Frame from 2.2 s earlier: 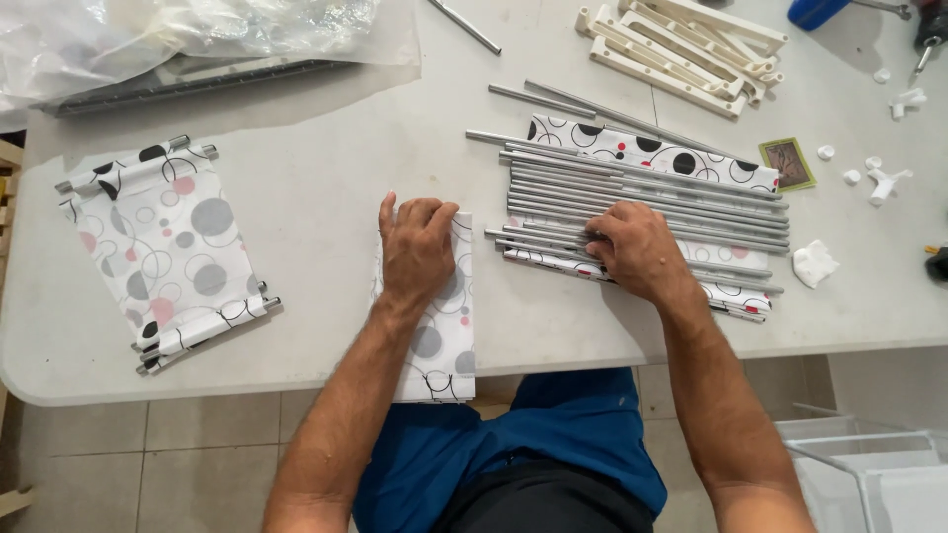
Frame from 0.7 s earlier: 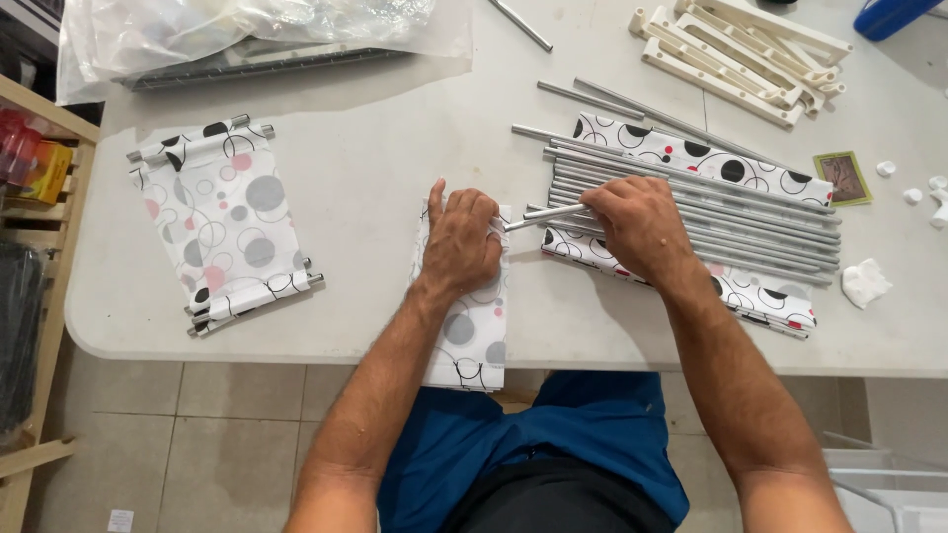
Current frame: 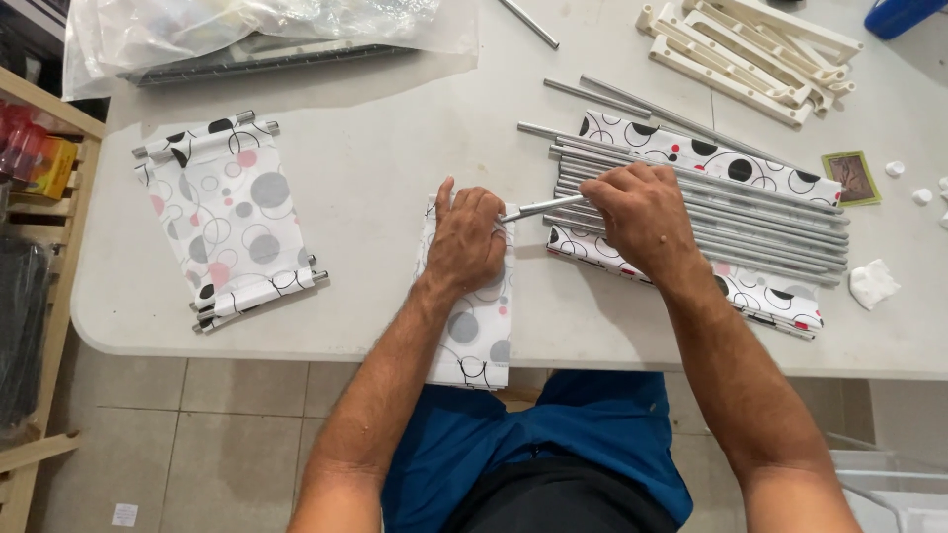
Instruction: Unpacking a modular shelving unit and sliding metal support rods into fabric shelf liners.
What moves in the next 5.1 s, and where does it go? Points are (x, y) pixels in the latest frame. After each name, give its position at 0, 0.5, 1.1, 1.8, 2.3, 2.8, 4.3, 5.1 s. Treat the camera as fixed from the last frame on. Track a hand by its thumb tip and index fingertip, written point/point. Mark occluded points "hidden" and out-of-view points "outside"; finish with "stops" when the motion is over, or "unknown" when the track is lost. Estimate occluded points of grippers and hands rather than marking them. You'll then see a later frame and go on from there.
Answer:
circle-patterned fabric liner: (474, 306) (474, 303) (470, 305) (480, 304) (466, 276) (450, 260) (453, 256) (461, 255)
short metal rod: (554, 207) (572, 217) (567, 228) (530, 222) (477, 181) stops
short metal rod: (570, 200) (586, 215) (631, 235) (579, 197) (597, 227) (565, 334) (552, 355) (537, 324)
left hand: (493, 231)/(501, 221) (509, 218)/(511, 216) (511, 224)/(519, 219) (525, 224)/(524, 219) (473, 227)/(473, 215) (498, 352)/(488, 327) (497, 337)/(492, 323) (494, 333)/(486, 319)
right hand: (592, 195)/(580, 191) (605, 231)/(599, 223) (613, 231)/(603, 226) (558, 217)/(560, 214) (610, 248)/(604, 248) (584, 343)/(575, 333) (574, 362)/(553, 353) (558, 321)/(549, 320)

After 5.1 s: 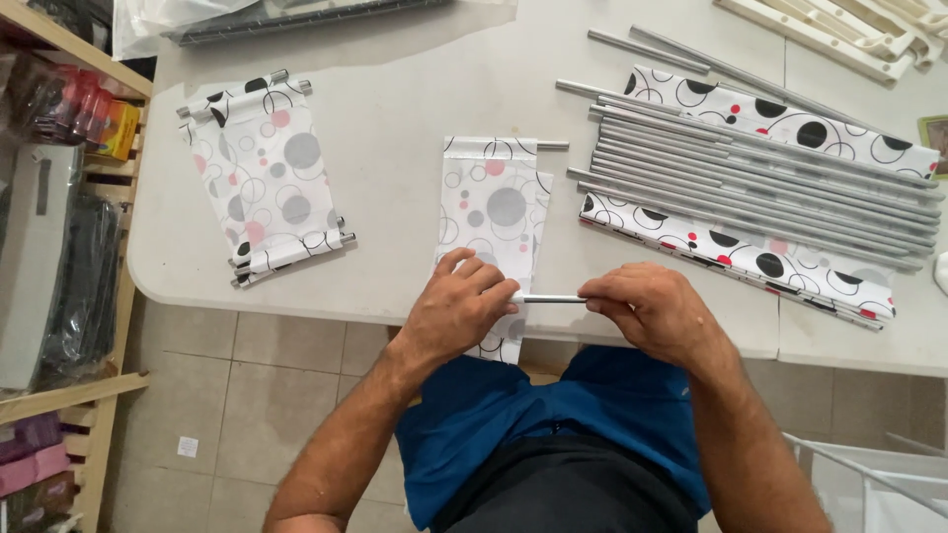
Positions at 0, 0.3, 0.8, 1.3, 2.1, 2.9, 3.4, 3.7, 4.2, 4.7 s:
circle-patterned fabric liner: (489, 225) (488, 228) (492, 228) (485, 231) (488, 229) (334, 39) (269, 176) stops
short metal rod: (512, 145) (512, 145) (512, 145) (491, 151) (493, 144) (349, 110) (262, 90) stops
short metal rod: (563, 299) (529, 296) (500, 307) (496, 308) (485, 309) (391, 132) (302, 249) stops
short metal rod: (647, 52) (647, 52) (647, 52) (647, 52) (647, 52) (647, 52) (647, 52) (647, 52) (647, 52) (626, 50)
left hand: (519, 306)/(511, 291) (518, 302)/(505, 294) (529, 304)/(522, 304) (525, 308)/(522, 302) (481, 219)/(462, 162) outside (317, 280)/(328, 248) (450, 355)/(467, 292) (486, 331)/(489, 280) (495, 331)/(491, 277)
right hand: (585, 297)/(576, 296) (569, 287)/(557, 273) (531, 227)/(536, 206) (550, 183)/(546, 139) (568, 180)/(565, 135) (610, 298)/(615, 269) (605, 299)/(611, 275) (624, 297)/(629, 272) (708, 111)/(701, 107) (607, 37)/(620, 51)

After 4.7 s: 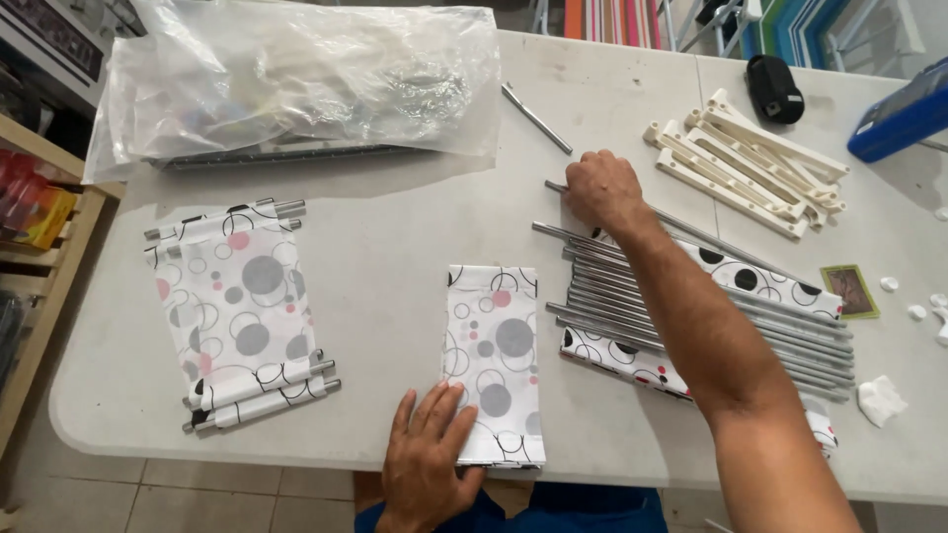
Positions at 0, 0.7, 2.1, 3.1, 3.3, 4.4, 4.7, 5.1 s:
short metal rod: (536, 118) (546, 102) (598, 468) (557, 459) (528, 457) (499, 458) stops
short metal rod: (590, 198) hidden (634, 480) (585, 449) (558, 440) (583, 415) (589, 387) (573, 309)
long metal rod: (696, 234) (724, 210) (741, 225) stops
left hand: (477, 465)/(474, 409) (498, 465)/(474, 407) (529, 463)/(519, 440) (535, 461)/(527, 448) (536, 458)/(529, 446) (502, 325)/(498, 308) (502, 300)/(506, 277) (500, 299)/(509, 277)
right hand: (574, 187)/(584, 198) (567, 128)/(577, 131) (625, 487)/(613, 478) (580, 456)/(576, 450) (550, 450)/(550, 444) (587, 427)/(578, 411) (598, 398)/(588, 380) (584, 325)/(577, 312)

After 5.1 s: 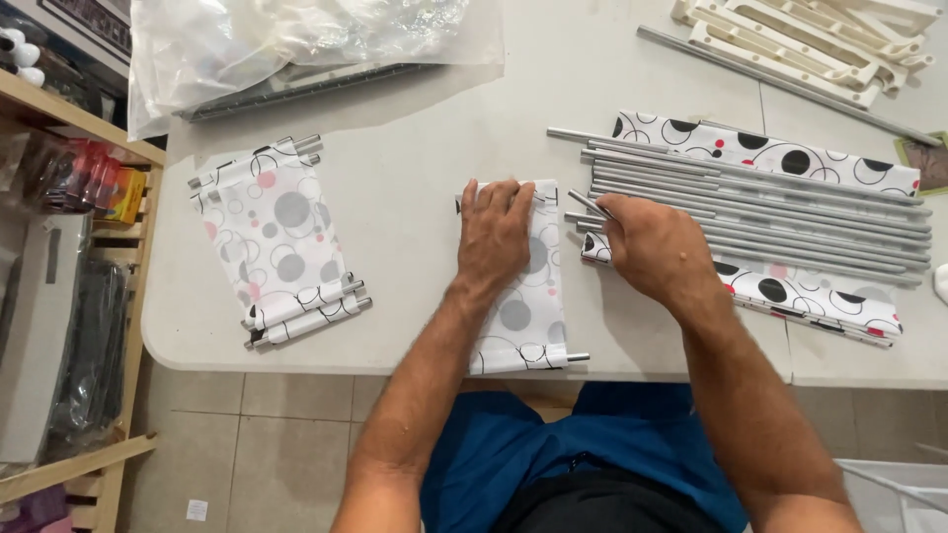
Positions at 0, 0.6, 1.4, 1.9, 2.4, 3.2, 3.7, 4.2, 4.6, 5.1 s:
circle-patterned fabric liner: (521, 287) (523, 289) (523, 292) (525, 288) (412, 316) (239, 199) stops
short metal rod: (533, 360) (533, 360) (533, 360) (524, 360) (446, 324) (253, 265) stops
short metal rod: (595, 209) (560, 213) (560, 213) (515, 205) (356, 295) (231, 119) stops
short metal rod: (604, 141) (604, 141) (604, 141) (604, 141) (604, 141) (604, 141) (604, 140) (712, 103) (763, 125) (762, 87)
short metal rod: hidden hidden hidden hidden hidden (651, 149) (701, 129) (749, 109) (785, 94) (768, 76)
left hand: (522, 211)/(530, 187) (524, 211)/(530, 189) (543, 212)/(545, 207) (563, 208)/(559, 203) (368, 298)/(396, 250) (502, 216)/(508, 190) (528, 225)/(532, 190) stops
right hand: (608, 224)/(600, 212) (567, 228)/(565, 221) (572, 212)/(567, 211) (571, 176)/(569, 172) (628, 305)/(617, 274) (598, 324)/(608, 308) (629, 153)/(628, 140) (721, 133)/(716, 121) (796, 126)/(793, 121) (776, 108)/(786, 107)

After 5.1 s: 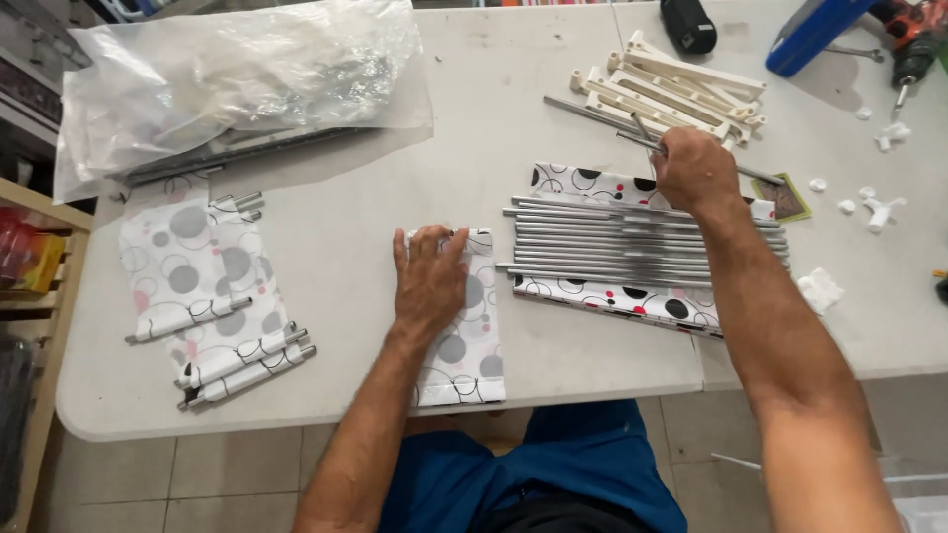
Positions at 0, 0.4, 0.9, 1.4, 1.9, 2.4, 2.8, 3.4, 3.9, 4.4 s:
circle-patterned fabric liner: (462, 321) (462, 321) (461, 320) (461, 320) (460, 320) (457, 322) (453, 325) (453, 336) (486, 334) (485, 328)
short metal rod: (644, 142) (540, 230) (505, 278) (500, 277) (497, 277) (505, 283) (519, 268) (521, 258) (502, 280) (499, 278)
short metal rod: (646, 133) (558, 242) (526, 286) (521, 286) (519, 286) (529, 280) (536, 268) (541, 267) (522, 288) (521, 286)
left hand: (460, 263)/(464, 233) (457, 258)/(462, 240) (443, 251)/(449, 253) (442, 250)/(449, 252) (441, 251)/(448, 253) (446, 253)/(455, 255) (455, 258)/(470, 263) (469, 270)/(473, 268) (464, 257)/(470, 249) (467, 255)/(470, 249)
right hand: (655, 158)/(664, 157) (566, 260)/(561, 247) (521, 301)/(513, 290) (515, 300)/(508, 293) (514, 301)/(507, 292) (531, 297)/(517, 301) (540, 276)/(539, 274) (550, 262)/(543, 254) (525, 307)/(512, 296) (522, 306)/(508, 293)

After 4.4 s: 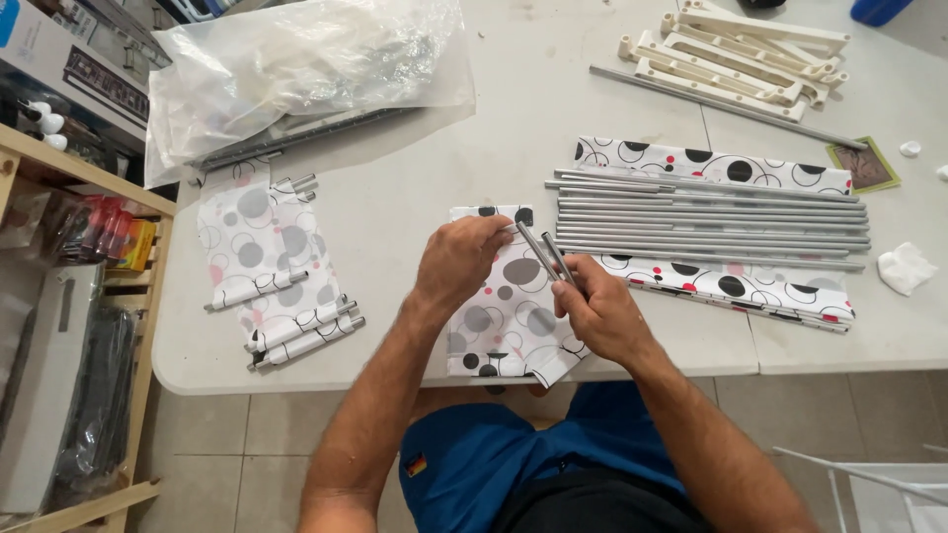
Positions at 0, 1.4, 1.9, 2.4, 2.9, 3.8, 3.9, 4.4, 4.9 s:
circle-patterned fabric liner: (524, 303) (525, 303) (526, 303) (527, 306) (516, 312) (461, 260) (458, 279) (452, 285) (450, 281)
short metal rod: (541, 255) (546, 256) (547, 256) (552, 262) (556, 254) (457, 207) stops
short metal rod: (561, 262) (570, 260) (570, 261) (570, 263) (584, 253) (602, 307) (597, 335) (540, 351) (531, 364)
left hand: (507, 231)/(510, 226) (509, 235)/(511, 226) (512, 236)/(512, 227) (514, 243)/(516, 234) (536, 263)/(528, 258) (499, 321)/(506, 298) (480, 372)/(487, 337) (478, 365)/(472, 356) (477, 354)/(473, 350)
right hand: (562, 282)/(548, 269) (572, 279)/(560, 272) (574, 279)/(558, 272) (575, 286)/(563, 277) (580, 254)/(580, 249) (609, 331)/(602, 310) (608, 355)/(592, 336) (557, 373)/(543, 355) (542, 384)/(528, 366)

